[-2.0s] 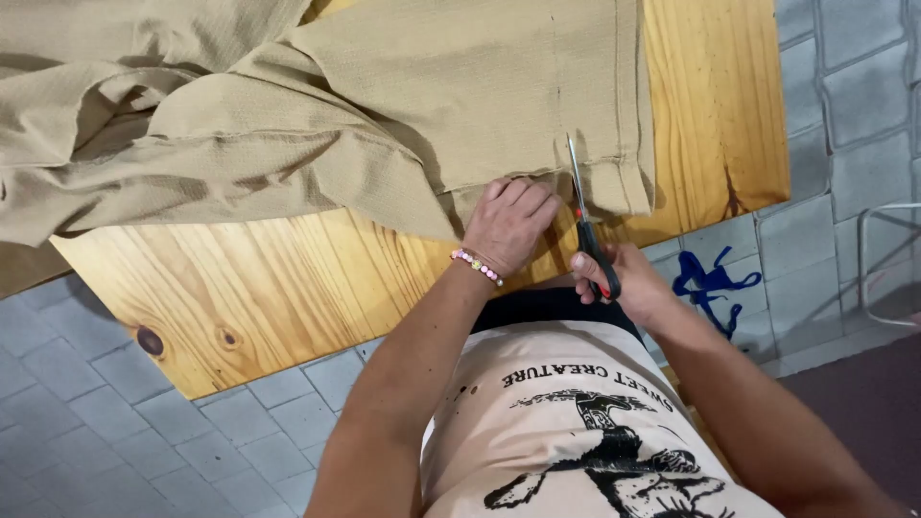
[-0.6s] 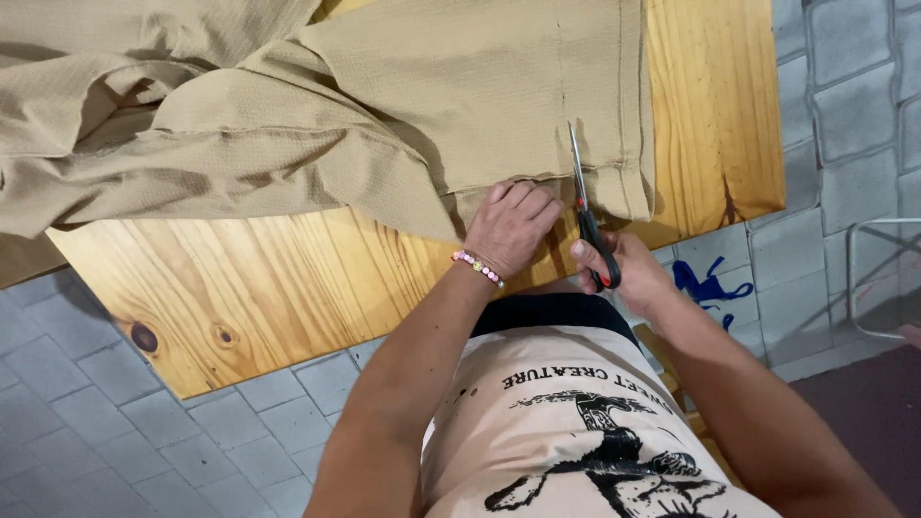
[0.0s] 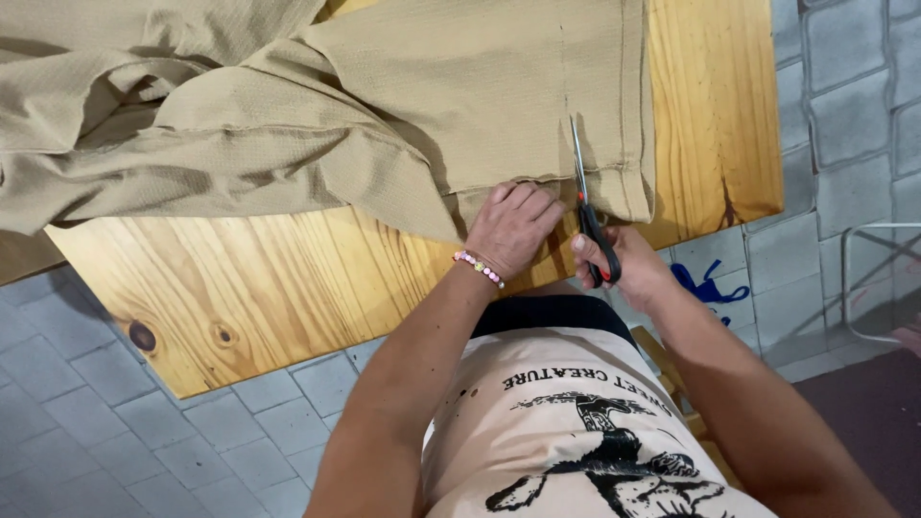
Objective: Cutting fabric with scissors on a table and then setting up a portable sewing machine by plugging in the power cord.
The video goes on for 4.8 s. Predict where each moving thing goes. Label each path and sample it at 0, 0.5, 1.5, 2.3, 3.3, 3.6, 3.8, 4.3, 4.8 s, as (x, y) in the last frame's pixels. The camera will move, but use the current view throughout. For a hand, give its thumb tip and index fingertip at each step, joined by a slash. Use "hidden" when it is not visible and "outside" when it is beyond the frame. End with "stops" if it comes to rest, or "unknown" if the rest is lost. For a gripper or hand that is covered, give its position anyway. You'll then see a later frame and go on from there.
black and red scissors: (583, 200) (584, 198) (582, 181) (580, 168) (582, 155) (583, 153) (582, 153) (581, 146) (712, 149)
left hand: (556, 214)/(557, 212) (555, 217)/(558, 212) (560, 215)/(559, 213) (558, 218)/(558, 217) (560, 220)/(555, 223) (559, 220)/(552, 225) (559, 220)/(552, 226) (560, 220)/(553, 224) (489, 198)/(508, 182)
right hand: (569, 234)/(577, 265) (570, 232)/(579, 263) (568, 211)/(578, 243) (564, 199)/(576, 236) (562, 190)/(573, 223) (566, 187)/(577, 219) (565, 186)/(576, 218) (562, 179)/(576, 212) (652, 218)/(666, 202)

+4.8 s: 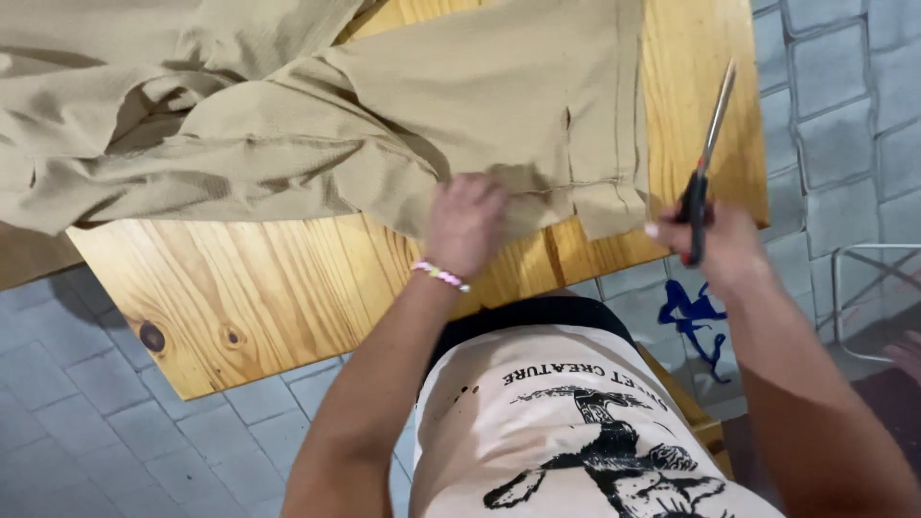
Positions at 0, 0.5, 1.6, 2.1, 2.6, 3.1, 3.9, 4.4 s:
black and red scissors: (702, 168) (656, 94) (673, 171) (656, 221) (609, 261) (592, 212) (592, 213) (590, 202)
beige trousers: (345, 122) (336, 116) (327, 117) (354, 126) (350, 132) stops
left hand: (493, 212)/(511, 197) (450, 192)/(455, 192) (486, 263)/(474, 261) (558, 227)/(561, 207) (550, 221)/(555, 210) (557, 216)/(561, 211) stops
right hand: (647, 232)/(660, 217) (629, 164)/(635, 140) (643, 222)/(660, 218) (639, 264)/(645, 287) (602, 296)/(612, 325) (584, 248)/(590, 277) (579, 246)/(590, 274) (577, 232)/(587, 261)

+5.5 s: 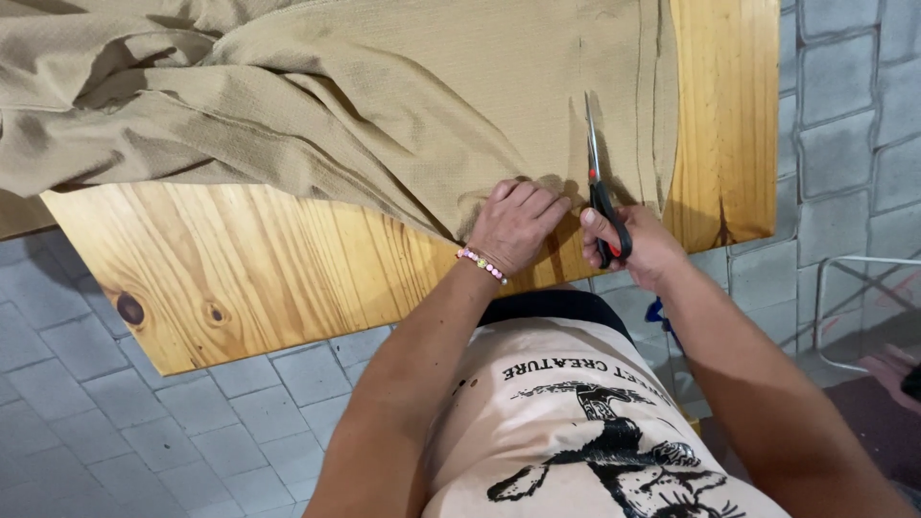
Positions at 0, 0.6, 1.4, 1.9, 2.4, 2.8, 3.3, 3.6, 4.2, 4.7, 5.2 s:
black and red scissors: (594, 178) (593, 167) (591, 146) (592, 135) (594, 132) (592, 131) (592, 131) (591, 132) (592, 121) (592, 116) (594, 104)
right hand: (579, 207)/(587, 241) (579, 196)/(586, 232) (575, 176)/(583, 213) (576, 163)/(583, 203) (575, 163)/(585, 197) (572, 164)/(585, 198) (572, 162)/(584, 199) (570, 161)/(585, 199) (571, 151)/(583, 187) (572, 148)/(583, 187) (575, 136)/(590, 175)

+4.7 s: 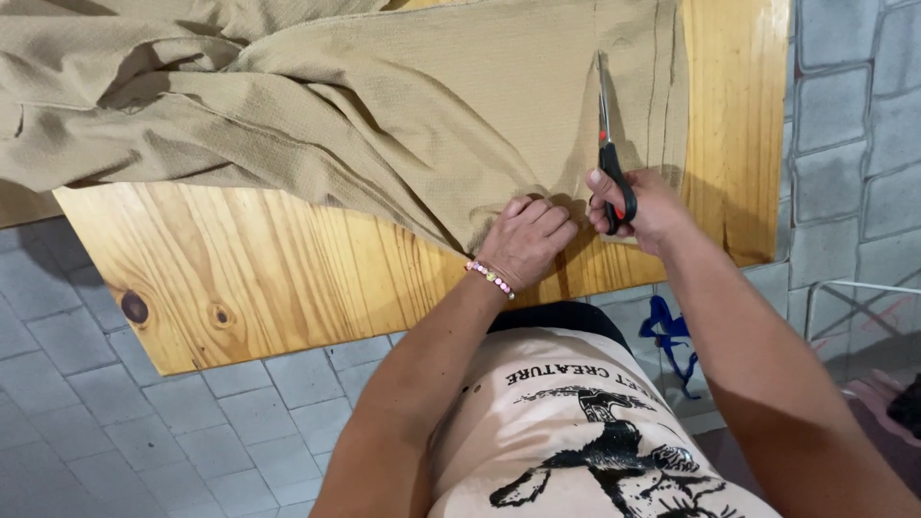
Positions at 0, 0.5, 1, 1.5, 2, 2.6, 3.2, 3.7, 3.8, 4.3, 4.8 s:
black and red scissors: (604, 138) (607, 127) (614, 134) (722, 46) (677, 16) outside (725, 231) (616, 295) (612, 293) (607, 261) (606, 260)
beige trousers: (347, 107) (347, 105) (348, 103) (354, 95) (351, 90) (308, 36) (356, 116) stops
left hand: (568, 228)/(566, 230) (568, 229)/(569, 230) (567, 231)/(566, 229) (486, 140)/(486, 130) (464, 120)/(474, 128) (447, 57)/(468, 70) (526, 265)/(523, 258) (583, 228)/(582, 226) stops
right hand: (584, 168)/(593, 206) (587, 156)/(600, 194) (590, 164)/(598, 204) (663, 105)/(689, 93) (673, 91)/(676, 80) outside (668, 275)/(689, 269) (603, 330)/(605, 350) (599, 329)/(603, 350) (590, 294)/(590, 319) (588, 291)/(592, 318)

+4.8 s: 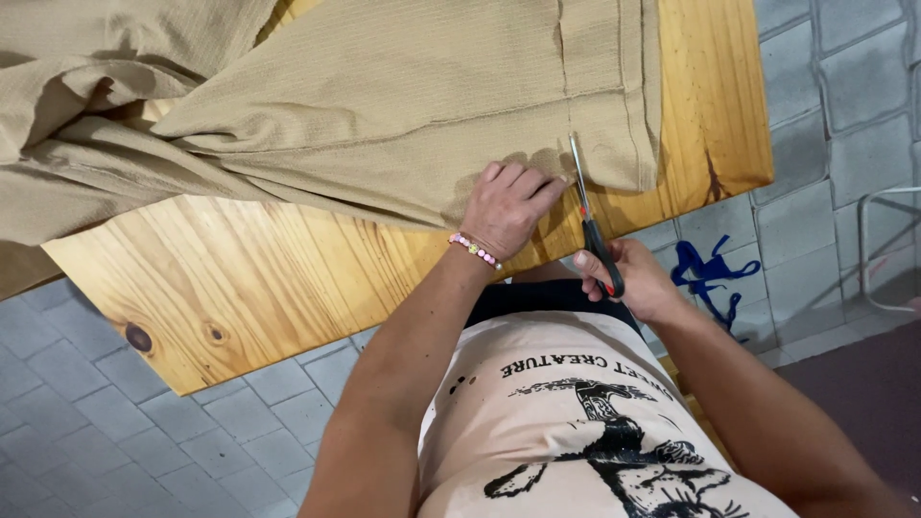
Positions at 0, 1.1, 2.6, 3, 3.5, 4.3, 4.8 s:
black and red scissors: (587, 216) (584, 202) (583, 176) (582, 165) (583, 154) stops
left hand: (558, 191)/(558, 187) (557, 191)/(557, 188) (560, 192)/(562, 189) (559, 194)/(561, 191) (560, 194)/(560, 188) (564, 98)/(563, 92) (565, 103)/(563, 107)
right hand: (573, 252)/(583, 279) (565, 236)/(576, 268) (566, 209)/(580, 241) (566, 199)/(579, 232) (568, 187)/(581, 223) stops

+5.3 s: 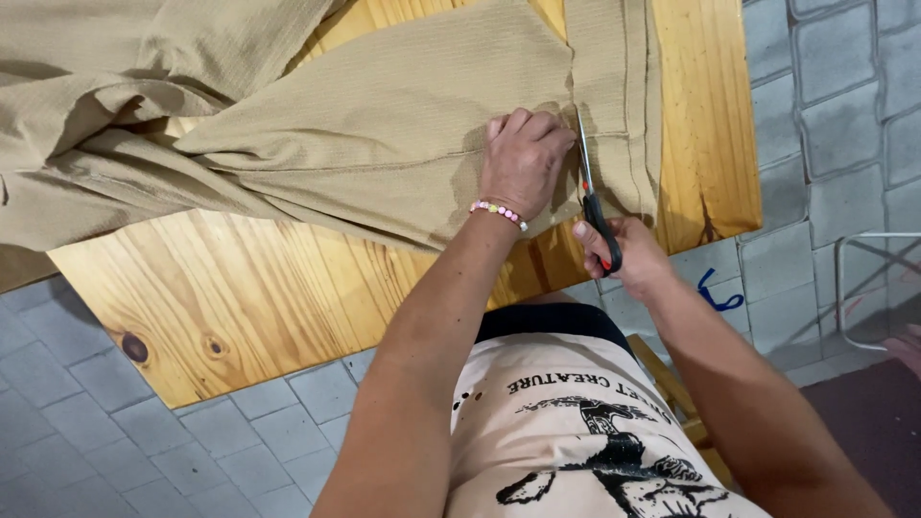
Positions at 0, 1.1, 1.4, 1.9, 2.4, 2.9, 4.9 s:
black and red scissors: (589, 190) (589, 187) (612, 211) (586, 189) (586, 181) (733, 217) hidden
beige trousers: (309, 131) (309, 127) (310, 127) (314, 129) (314, 127) (259, 104) (278, 84)
left hand: (570, 141)/(571, 142) (566, 139)/(566, 139) (562, 140)/(560, 135) (563, 140)/(563, 136) (565, 141)/(562, 136) (621, 157)/(630, 150) (114, 149)/(97, 140)
right hand: (570, 221)/(586, 254) (573, 221)/(583, 253) (598, 238)/(599, 278) (571, 220)/(573, 254) (567, 213)/(579, 247) (685, 231)/(663, 269) outside

